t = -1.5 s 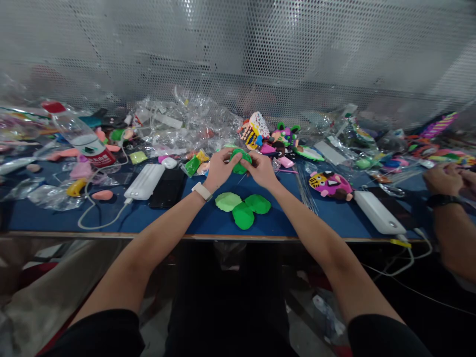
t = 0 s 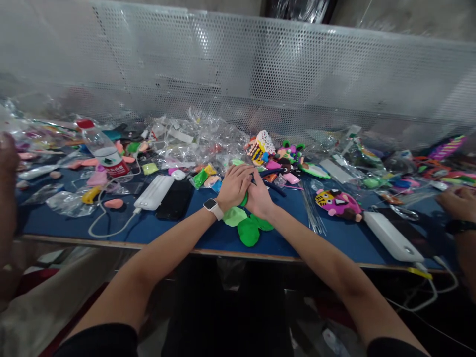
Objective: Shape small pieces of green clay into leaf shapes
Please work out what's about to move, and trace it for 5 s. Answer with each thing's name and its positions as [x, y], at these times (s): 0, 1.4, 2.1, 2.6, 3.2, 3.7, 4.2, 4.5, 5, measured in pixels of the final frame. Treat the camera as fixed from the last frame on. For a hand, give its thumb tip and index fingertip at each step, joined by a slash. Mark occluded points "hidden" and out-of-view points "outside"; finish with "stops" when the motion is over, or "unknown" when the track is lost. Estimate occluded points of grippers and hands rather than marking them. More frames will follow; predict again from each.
flat green clay piece: [244, 198] [299, 229] [302, 232] stops
right hand: [247, 167]/[231, 176] [291, 211]/[294, 207] [270, 217]/[263, 199] [279, 209]/[266, 196] [273, 212]/[261, 203] [273, 206]/[265, 186] [302, 191]/[316, 211] [302, 201]/[323, 217] [295, 197]/[312, 212]

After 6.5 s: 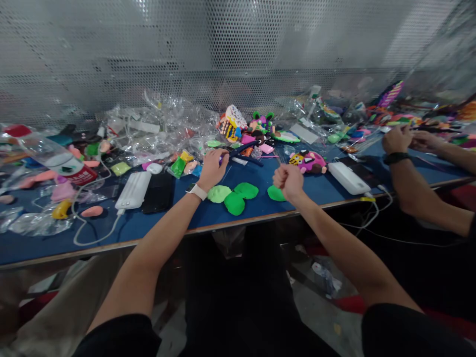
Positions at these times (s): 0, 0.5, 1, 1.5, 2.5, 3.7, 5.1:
flat green clay piece: [277, 193] [277, 193] [277, 193] [277, 193] [277, 193] [277, 193] [211, 149]
left hand: [226, 155]/[229, 155] [227, 155]/[230, 155] [226, 155]/[229, 155] [227, 155]/[230, 155] [227, 156]/[230, 156] [227, 155]/[230, 156] [214, 144]/[214, 144]
right hand: [275, 161]/[288, 177] [291, 157]/[301, 175] [268, 159]/[284, 170] [272, 155]/[287, 166] [273, 199]/[267, 186] [295, 197]/[295, 201] [219, 153]/[222, 153]

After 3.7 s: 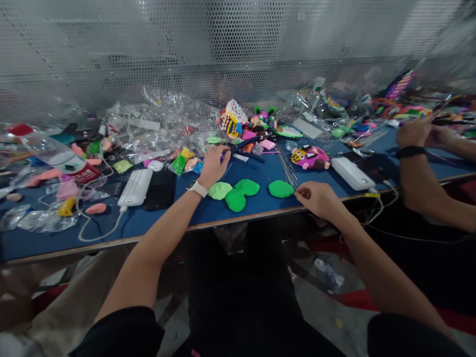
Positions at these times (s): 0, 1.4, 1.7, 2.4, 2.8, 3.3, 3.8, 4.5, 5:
flat green clay piece: [281, 188] [209, 145] [217, 148] [222, 149] [225, 151] stops
left hand: [228, 151]/[231, 151] [215, 139]/[214, 140] [224, 143]/[224, 146] unknown
right hand: [296, 193]/[297, 197] [220, 149]/[223, 149] [222, 145]/[226, 151] [224, 145]/[224, 147] [225, 142]/[226, 148] [225, 145]/[223, 145] [224, 147]/[221, 148] [220, 147]/[226, 153] [222, 149]/[225, 147]

